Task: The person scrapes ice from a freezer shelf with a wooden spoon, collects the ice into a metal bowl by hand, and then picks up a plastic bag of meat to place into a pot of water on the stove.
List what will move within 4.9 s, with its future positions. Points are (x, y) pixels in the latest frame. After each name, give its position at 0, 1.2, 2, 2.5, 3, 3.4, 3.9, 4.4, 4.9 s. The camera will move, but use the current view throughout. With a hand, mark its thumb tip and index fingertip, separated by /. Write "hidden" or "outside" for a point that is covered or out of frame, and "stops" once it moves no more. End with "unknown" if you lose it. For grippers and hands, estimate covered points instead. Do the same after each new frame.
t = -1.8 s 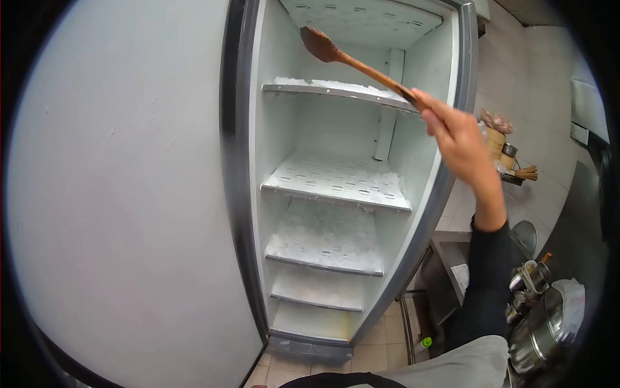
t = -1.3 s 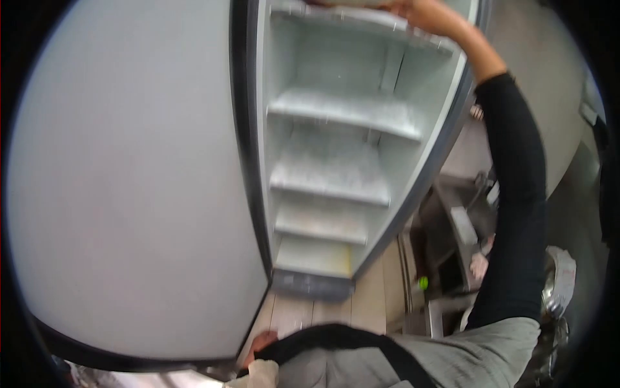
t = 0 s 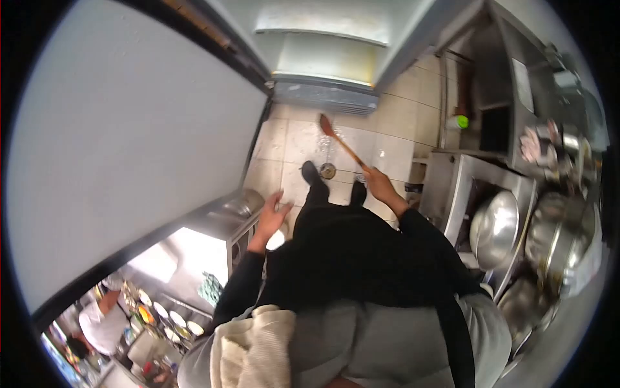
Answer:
wooden spoon: (345, 146) (417, 173) (541, 154) hidden hidden hidden hidden hidden hidden
gray freezer door: (131, 145) (131, 145) (131, 145) (131, 145) (131, 145) (108, 100) outside stops
tray wrapped in white plastic bag: (155, 260) (155, 260) (155, 260) (155, 260) (155, 260) (155, 260) (148, 253) (153, 260) (93, 224)
left hand: (289, 202)/(281, 193) (315, 166)/(316, 159) (311, 202)/(307, 186) unknown
right hand: (364, 173)/(365, 172) (423, 210)/(423, 213) (524, 161)/(530, 158) unknown

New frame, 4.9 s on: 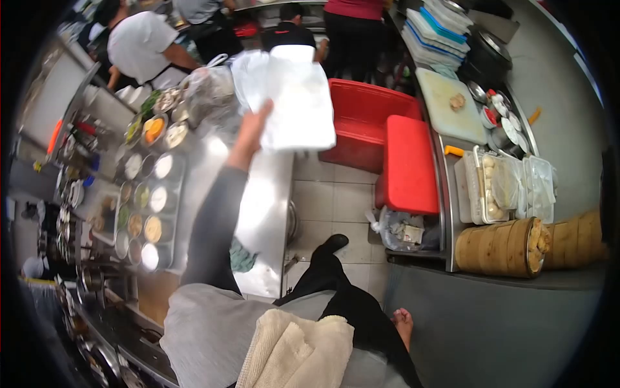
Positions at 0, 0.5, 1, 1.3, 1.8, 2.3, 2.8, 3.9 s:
tray wrapped in white plastic bag: (291, 102) (320, 116) (207, 173) (206, 178) (140, 148) (220, 31) (251, 36) (269, 59)
clear and blue zip bag of food: (249, 80) (249, 80) (249, 80) (246, 76) (221, 45) (345, 20) (420, 192) (422, 198)
left hand: (271, 101)/(271, 102) (298, 111)/(296, 114) (197, 185)/(196, 187) (198, 192)/(196, 196) (129, 166)/(131, 170) (203, 30)/(206, 37) (231, 25)/(231, 31) (254, 72)/(256, 74)
right hand: (396, 312)/(398, 310) (395, 309)/(395, 308) (303, 99)/(304, 95) (231, 67)/(234, 41) (227, 14)/(225, 17) outside (445, 155)/(444, 159) (453, 170)/(452, 178)

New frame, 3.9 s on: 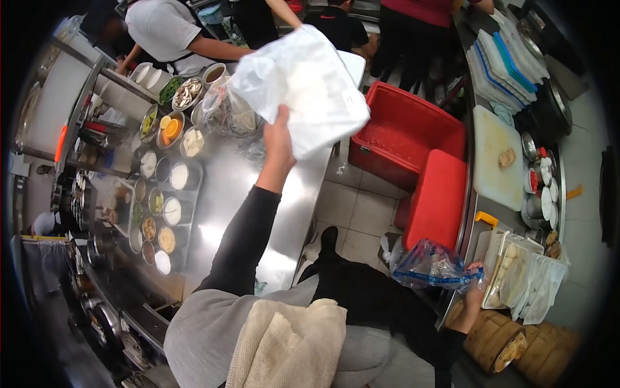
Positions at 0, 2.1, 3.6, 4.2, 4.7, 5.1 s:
tray wrapped in white plastic bag: (305, 89) (290, 95) (290, 95) hidden hidden hidden
clear and blue zip bag of food: (436, 268) (438, 291) (434, 325) (550, 280) hidden hidden
left hand: (283, 106)/(287, 103) (285, 170)/(266, 165) (432, 336)/(453, 310) (527, 282)/(537, 270) outside outside
right hand: (472, 267)/(469, 273) (464, 299)/(468, 293) (441, 335)/(451, 327) outside outside outside

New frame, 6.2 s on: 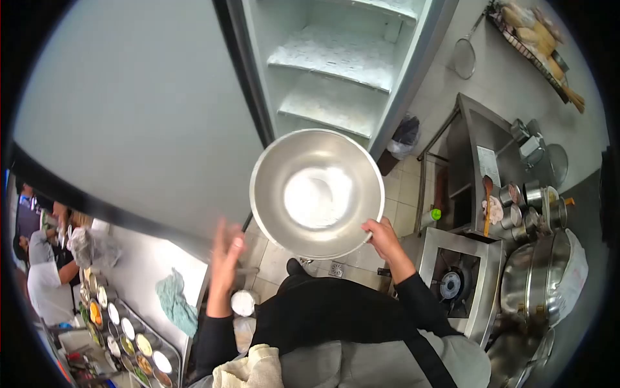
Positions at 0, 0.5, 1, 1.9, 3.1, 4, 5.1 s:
large steel bowl: (317, 193) (287, 146) (303, 113) (301, 90) (295, 99) (290, 69) (291, 21)
left hand: (235, 238)/(228, 223) (273, 187)/(277, 182) (286, 141)/(283, 138) (287, 113)/(292, 112) (271, 122)/(271, 120) (255, 109)/(268, 107) (257, 40)/(275, 43)
right hand: (365, 224)/(361, 223) (348, 68)/(380, 55) (344, 32)/(361, 34) (318, 47)/(315, 49) (281, 57)/(275, 59) outside outside

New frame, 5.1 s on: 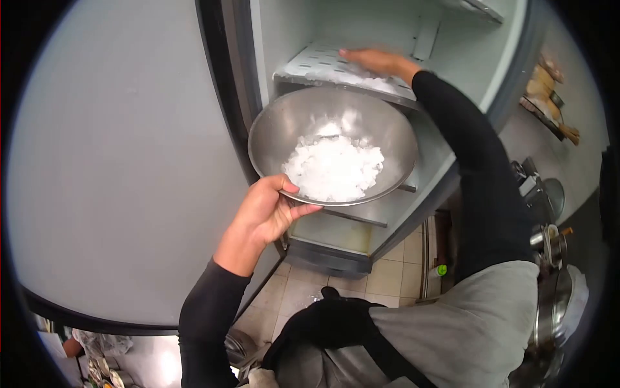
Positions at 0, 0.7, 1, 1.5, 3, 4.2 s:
large steel bowl: (332, 145) (331, 152) (328, 159) (328, 159) (356, 48) (382, 17)
left hand: (293, 184)/(311, 177) (292, 192)/(305, 177) (287, 205)/(301, 191) (285, 203)/(299, 191) (302, 62)/(322, 71) (378, 17)/(312, 14)
right hand: (332, 65)/(332, 74) (347, 61)/(347, 61) (400, 50)/(413, 56) (280, 70)/(283, 74) outside outside

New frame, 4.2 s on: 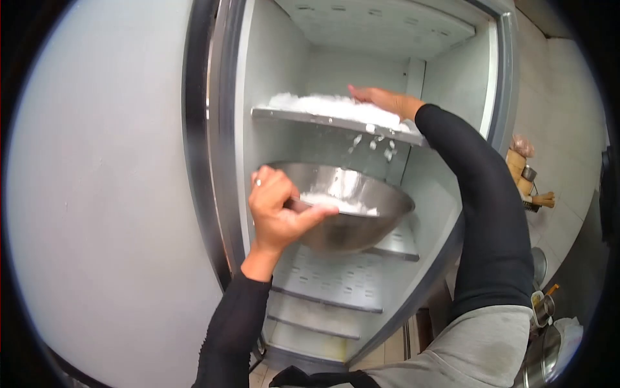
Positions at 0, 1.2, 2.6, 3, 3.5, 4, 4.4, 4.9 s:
large steel bowl: (337, 207) (320, 199) (321, 203) (343, 214) (316, 201) (308, 187) (305, 188) (325, 193)
left hand: (335, 207)/(286, 205) (302, 189)/(245, 184) (296, 201)/(249, 191) (311, 207)/(266, 206) (305, 240)/(264, 223) (308, 234)/(265, 215) (297, 219)/(259, 193) (282, 158)/(249, 163)
right hand: (348, 89)/(350, 103) (278, 91)/(281, 96) (365, 96)/(367, 112) (347, 83)/(346, 78) (396, 96)/(408, 91) (337, 91)/(345, 103) (289, 90)/(295, 102) (286, 98)/(293, 102)

